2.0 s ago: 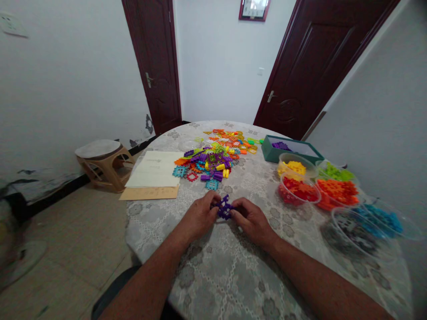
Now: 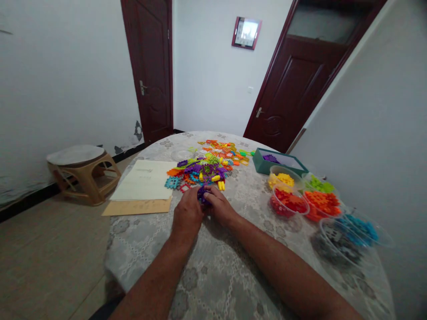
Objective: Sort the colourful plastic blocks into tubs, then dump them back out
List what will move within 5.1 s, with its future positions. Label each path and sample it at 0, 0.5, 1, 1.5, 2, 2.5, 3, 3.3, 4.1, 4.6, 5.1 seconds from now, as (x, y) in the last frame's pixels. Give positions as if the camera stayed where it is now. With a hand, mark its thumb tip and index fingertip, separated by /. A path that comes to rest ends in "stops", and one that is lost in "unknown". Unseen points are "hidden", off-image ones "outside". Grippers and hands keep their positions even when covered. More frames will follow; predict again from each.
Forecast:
bunch of purple blocks: (204, 195) (212, 203) (221, 215) (216, 209) (220, 207) (261, 177) (286, 158) (276, 159) hidden hidden hidden
heap of mixed colourful blocks: (213, 172) (213, 172) (213, 172) (213, 172) (213, 172) (213, 172) (213, 172) (213, 172) (213, 172) (211, 173) (214, 189)
left hand: (200, 201)/(204, 190) (210, 207)/(215, 190) (223, 220)/(224, 198) (222, 218)/(223, 199) (219, 221)/(218, 198) (207, 214)/(206, 204) (205, 217)/(206, 208) (206, 218)/(206, 209) (202, 216)/(205, 203) (200, 221)/(202, 199) (202, 220)/(200, 197)
right hand: (203, 193)/(201, 190) (210, 199)/(206, 191) (217, 202)/(216, 201) (219, 203)/(218, 196) (220, 205)/(222, 193) unknown

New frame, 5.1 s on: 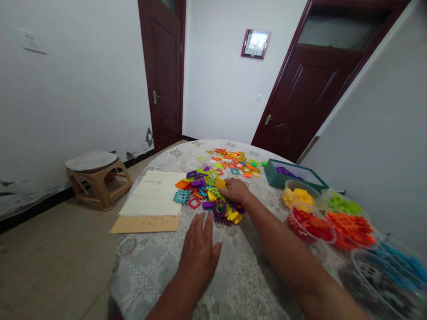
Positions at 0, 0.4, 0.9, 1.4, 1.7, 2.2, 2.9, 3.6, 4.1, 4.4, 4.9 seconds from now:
heap of mixed colourful blocks: (225, 204) (229, 226) (235, 232) (235, 232) (237, 234) (245, 243) (248, 249) (247, 240) (246, 228) stops
bunch of yellow blocks: hidden hidden hidden hidden hidden hidden hidden hidden (237, 275) (237, 275) (238, 264)
left hand: (213, 241)/(211, 215) (219, 247)/(217, 217) (229, 264)/(223, 220) (227, 264)/(221, 224) (226, 264)/(224, 225) (233, 271)/(232, 231) (236, 257)/(228, 227) (237, 251)/(230, 222) (223, 243)/(224, 223) (216, 237)/(222, 220) (242, 271)/(246, 251)
right hand: (221, 189)/(225, 187) (223, 206)/(229, 201) (240, 183)/(236, 180) (230, 188)/(229, 184) (239, 203)/(237, 202) (256, 236)/(249, 223) (246, 267)/(242, 239) (254, 243)/(246, 225) (282, 238)/(272, 227) (282, 247)/(272, 233) (284, 245)/(281, 242)

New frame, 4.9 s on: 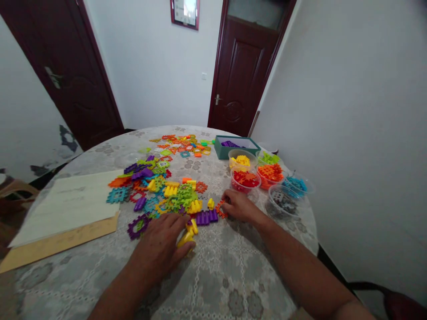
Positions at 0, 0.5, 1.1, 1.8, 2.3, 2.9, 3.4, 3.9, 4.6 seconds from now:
orange square frame piece: (222, 209) (221, 191) (280, 166) hidden hidden hidden hidden hidden hidden
bunch of yellow blocks: (187, 236) (188, 235) (183, 228) (177, 221) (176, 220) (179, 216) (183, 216) (187, 215) (195, 216)
left hand: (188, 241)/(191, 223) (184, 244)/(192, 228) (182, 233)/(186, 218) (176, 226)/(178, 209) (177, 225)/(179, 210) (179, 222)/(180, 207) (177, 222)/(179, 207) (182, 222)/(183, 206) (194, 225)/(191, 205)
right hand: (226, 205)/(224, 204) (225, 190)/(228, 190) (284, 164)/(284, 164) (261, 171)/(260, 170) (207, 209)/(204, 200) (205, 211)/(199, 201) (197, 221)/(194, 209) (202, 215)/(200, 208) (198, 222)/(189, 211)

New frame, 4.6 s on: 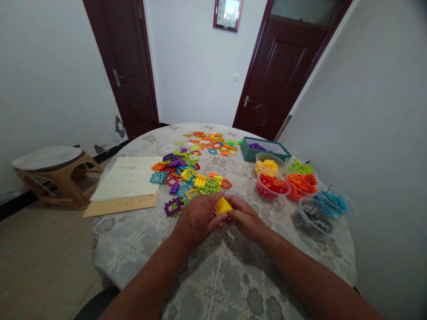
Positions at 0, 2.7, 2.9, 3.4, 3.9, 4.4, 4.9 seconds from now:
small bunch of yellow ridged blocks: hidden (216, 205) (210, 201) (209, 203) (214, 202) (220, 205) (266, 160)
left hand: (223, 214)/(223, 195) (212, 216)/(218, 207) (206, 208)/(212, 194) (205, 209)/(212, 198) (212, 211)/(215, 192) (215, 206)/(217, 196) (210, 195)/(209, 194)
right hand: (226, 212)/(219, 201) (250, 275)/(238, 260) (223, 207)/(220, 195) (226, 203)/(223, 194) (218, 215)/(217, 194) (216, 215)/(218, 200) (271, 163)/(267, 156)

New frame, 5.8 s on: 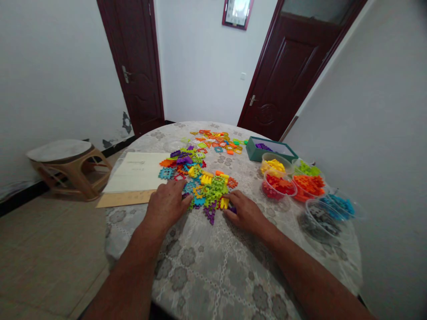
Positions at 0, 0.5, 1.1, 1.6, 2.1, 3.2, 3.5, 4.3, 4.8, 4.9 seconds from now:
yellow ridged block: (224, 204) (248, 188) (248, 186) (256, 181) (275, 160) hidden hidden hidden hidden hidden
bunch of green lattice pieces: (215, 189) (215, 189) (215, 189) (215, 189) (215, 189) (213, 194) (208, 199) (199, 189) (188, 186) (183, 181)
left hand: (189, 196)/(185, 185) (197, 211)/(195, 202) (215, 217)/(217, 196) (212, 207)/(212, 192) (202, 203)/(203, 184) (202, 195)/(204, 184) (205, 195)/(208, 194) (198, 189)/(195, 181) (197, 186)/(192, 179) (191, 182)/(186, 178)
right hand: (227, 212)/(221, 199) (249, 186)/(249, 196) (246, 191)/(244, 182) (255, 185)/(254, 177) (273, 158)/(275, 149) (231, 184)/(229, 186) (217, 192)/(215, 194) (221, 195)/(217, 185) (209, 215)/(204, 206) (205, 226)/(204, 220)

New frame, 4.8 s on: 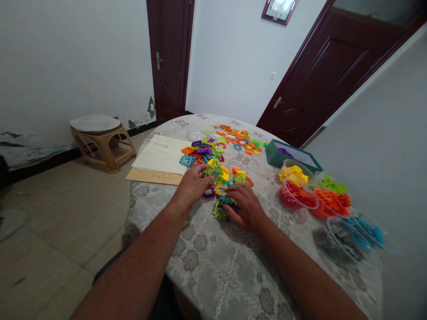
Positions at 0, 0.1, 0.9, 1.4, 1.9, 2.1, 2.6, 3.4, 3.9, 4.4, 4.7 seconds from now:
bunch of green lattice pieces: (213, 174) (209, 169) (222, 183) (210, 172) (214, 182) (214, 182) (218, 187) (223, 183) (230, 182) (231, 183) (235, 183)
left hand: (218, 177)/(214, 170) (213, 172)/(209, 167) (228, 186)/(224, 178) (216, 176)/(212, 169) (219, 179)/(214, 173) (218, 177)/(213, 170) (221, 178)/(218, 172) (227, 177)/(223, 171) (233, 184)/(228, 177) (232, 186)/(231, 178) (239, 186)/(235, 177)
right hand: (226, 207)/(222, 197) (221, 217)/(220, 210) (230, 196)/(227, 190) (247, 185)/(244, 176) (243, 184)/(243, 177) (239, 191)/(240, 177) (223, 201)/(220, 192) (227, 192)/(228, 187) (233, 188)/(239, 177) stops

